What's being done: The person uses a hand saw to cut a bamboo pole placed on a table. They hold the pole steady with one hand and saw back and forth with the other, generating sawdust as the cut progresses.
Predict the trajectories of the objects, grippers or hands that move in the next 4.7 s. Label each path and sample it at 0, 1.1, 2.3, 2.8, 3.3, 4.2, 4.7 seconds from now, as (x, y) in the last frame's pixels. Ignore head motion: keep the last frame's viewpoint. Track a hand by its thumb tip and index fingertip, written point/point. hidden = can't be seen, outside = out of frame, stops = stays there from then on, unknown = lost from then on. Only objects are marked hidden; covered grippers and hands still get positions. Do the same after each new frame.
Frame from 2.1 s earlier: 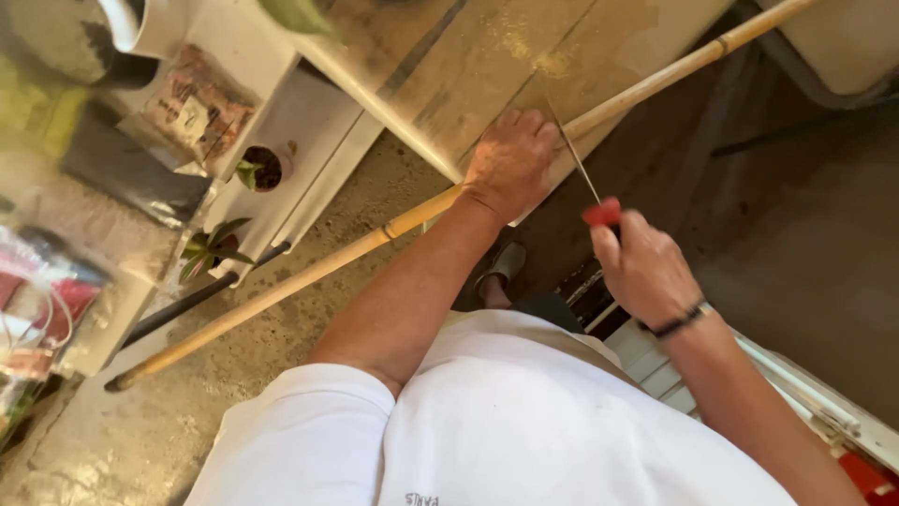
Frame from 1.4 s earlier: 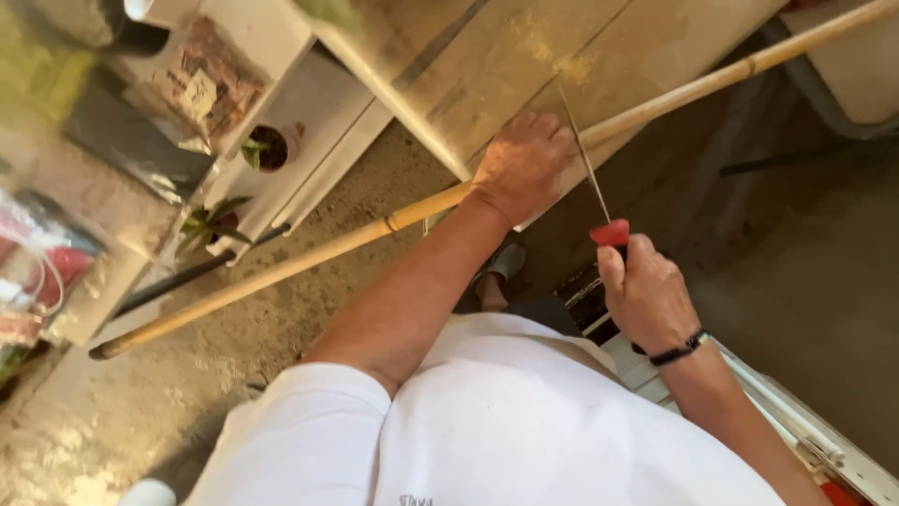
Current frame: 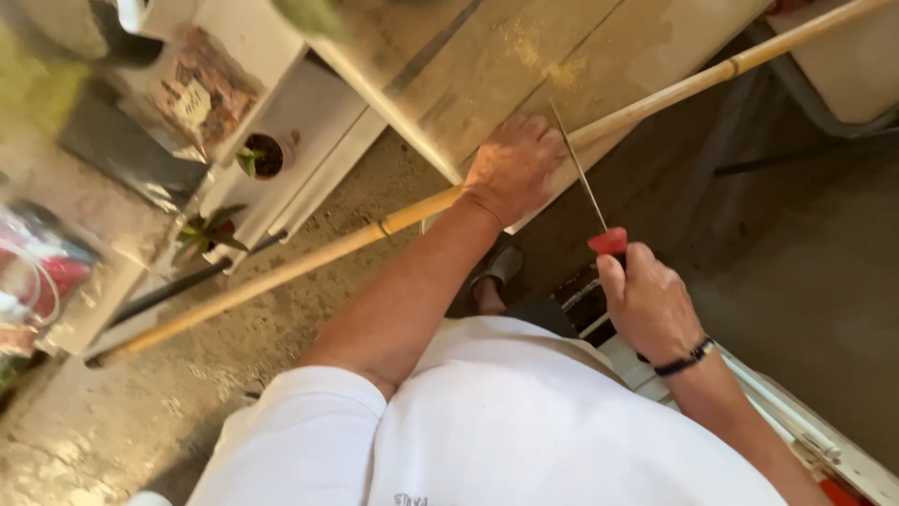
hand saw with red and black handle: (603, 222) (601, 230) (591, 213) (571, 169) (585, 194) (586, 207) (591, 204)
right hand: (601, 256)/(623, 267) (601, 260)/(619, 274) (590, 245)/(611, 258) (570, 201)/(592, 210) (584, 229)/(601, 233) (586, 243)/(603, 248) (590, 242)/(610, 251)

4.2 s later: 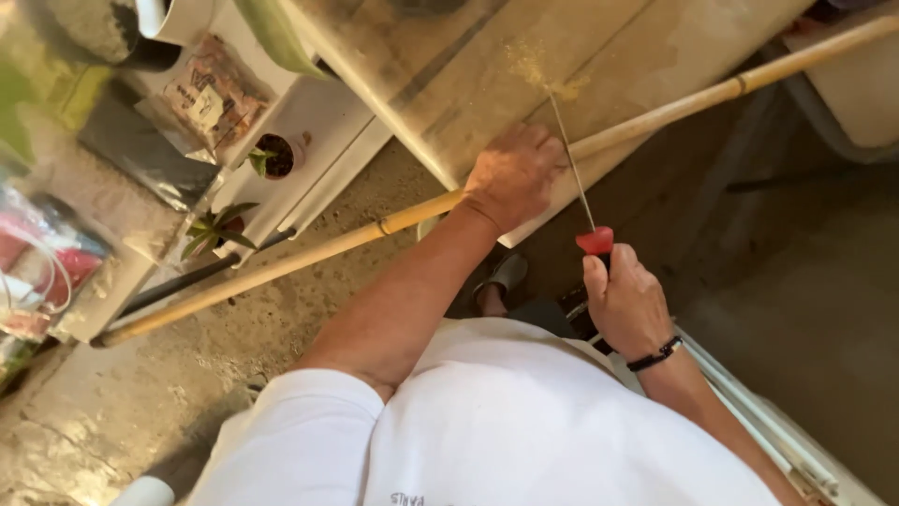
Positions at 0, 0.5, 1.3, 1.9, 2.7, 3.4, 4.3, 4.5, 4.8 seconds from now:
hand saw with red and black handle: (591, 222) (597, 219) (616, 226) (603, 235) (600, 230) (594, 210) (605, 240) (588, 194) (596, 213)
left hand: (557, 167)/(548, 162) (555, 169)/(553, 162) (549, 178)/(550, 160) (556, 175)/(555, 158) (562, 179)/(555, 166) (563, 172)/(555, 162) (550, 167)/(549, 165) (552, 167)/(553, 165) (538, 177)/(554, 162)
right hand: (589, 257)/(607, 263) (594, 257)/(614, 266) (606, 285)/(630, 251) (610, 289)/(627, 256) (603, 282)/(619, 263) (595, 254)/(611, 249) (611, 294)/(623, 276) (598, 252)/(608, 245) (600, 263)/(609, 252)

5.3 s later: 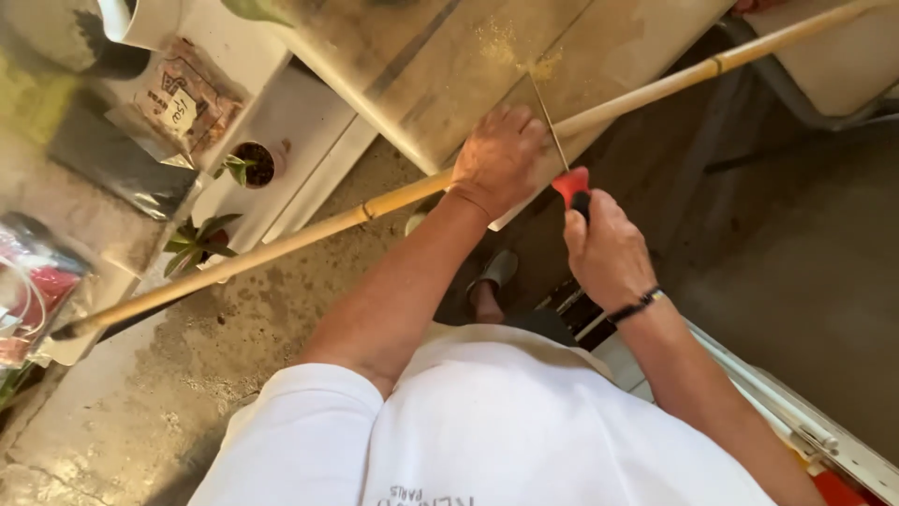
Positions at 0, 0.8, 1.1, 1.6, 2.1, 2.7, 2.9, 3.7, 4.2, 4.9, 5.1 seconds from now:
hand saw with red and black handle: (565, 164) (567, 167) (586, 206) (571, 166) (569, 164) (588, 204) (572, 174) (568, 172) (568, 176) (571, 186) (563, 161)
left hand: (537, 150)/(530, 143) (540, 146)/(535, 139) (541, 140)/(534, 134) (540, 142)/(533, 137) (542, 144)/(533, 134) (537, 138)/(528, 133) (534, 138)/(527, 134) (531, 137)/(529, 122) (535, 143)/(520, 124) (534, 144)/(527, 132) (533, 143)/(528, 131)
right hand: (570, 209)/(584, 198) (569, 212)/(586, 191) (593, 254)/(605, 240) (574, 212)/(588, 197) (576, 214)/(588, 198) (596, 250)/(606, 239) (581, 223)/(593, 209) (576, 215)/(583, 200) (574, 226)/(588, 203) (577, 234)/(593, 220) (571, 208)/(585, 199)

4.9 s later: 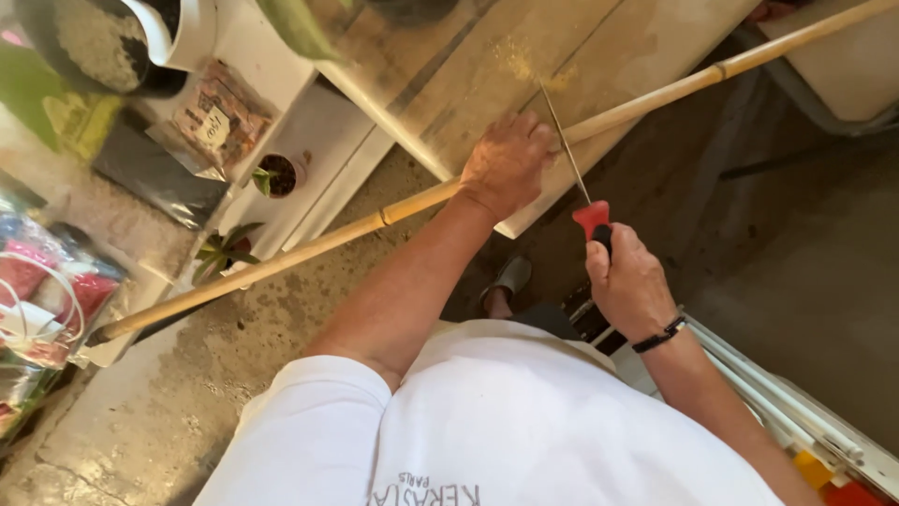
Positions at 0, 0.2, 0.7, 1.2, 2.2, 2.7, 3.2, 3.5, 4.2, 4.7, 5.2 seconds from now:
hand saw with red and black handle: (586, 198) (578, 174) (579, 180) (591, 208) (575, 173) (589, 196) (595, 215) (583, 189) (584, 197) (574, 169) (585, 197)
left hand: (549, 158)/(542, 147) (548, 157)/(544, 146) (551, 157)/(540, 149) (547, 155)/(539, 147) (541, 147)/(534, 142) (547, 150)/(537, 142) (546, 150)/(537, 143) (546, 150)/(536, 143) (532, 138)/(533, 133) stops
right hand: (592, 245)/(607, 231) (585, 220)/(599, 211) (586, 225)/(600, 221) (598, 253)/(613, 244) (582, 219)/(598, 212) (592, 240)/(608, 230) (601, 258)/(613, 250) (588, 234)/(600, 225) (589, 243)/(605, 242) (582, 215)/(595, 221) (596, 245)/(607, 244)

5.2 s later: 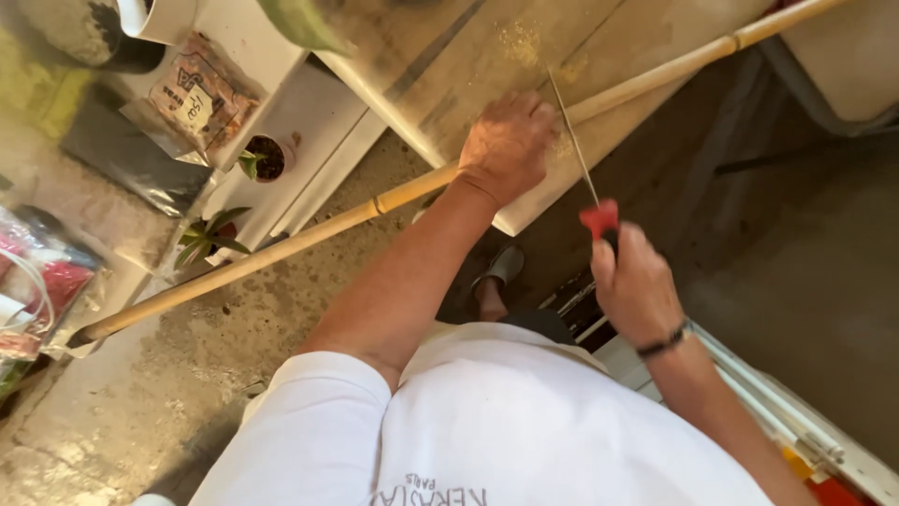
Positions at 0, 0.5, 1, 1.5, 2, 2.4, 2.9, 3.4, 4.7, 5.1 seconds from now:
hand saw with red and black handle: (593, 197) (597, 204) (582, 161) (584, 163) (601, 200) (601, 207) (594, 193) (581, 158) (577, 167) (586, 180)
left hand: (536, 134)/(545, 132) (536, 135)/(544, 133) (549, 130)/(540, 132) (554, 128)/(542, 128) (539, 134)/(547, 131) (528, 134)/(541, 129) (549, 135)/(542, 125) (544, 132)/(541, 131) (522, 135)/(535, 130) (533, 130)/(542, 124)
right hand: (602, 247)/(613, 246) (602, 253)/(616, 257) (588, 208)/(602, 208) (593, 211)/(606, 217) (608, 252)/(624, 251) (609, 255)/(623, 260) (600, 239)/(616, 238) (587, 204)/(600, 206) (584, 214)/(599, 219) (593, 230)/(610, 236)

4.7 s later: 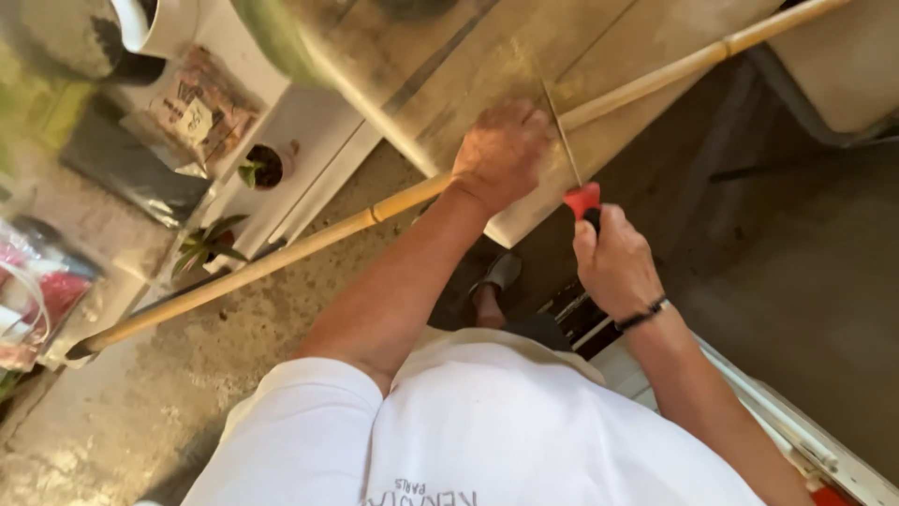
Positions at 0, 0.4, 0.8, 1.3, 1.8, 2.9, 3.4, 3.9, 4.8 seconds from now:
hand saw with red and black handle: (577, 179) (586, 191) (589, 206) (590, 219) (591, 205) (583, 185) (583, 179) (581, 195) (588, 214)
left hand: (522, 146)/(536, 143) (534, 141)/(542, 136) (541, 144)/(540, 134) (546, 157)/(536, 142) stops
right hand: (584, 226)/(599, 230) (593, 241)/(610, 247) (597, 253)/(605, 247) (597, 267)/(607, 259) (595, 250)/(612, 253) (585, 231)/(603, 231) (587, 226)/(605, 230) (584, 238)/(603, 245) (589, 260)/(606, 261)

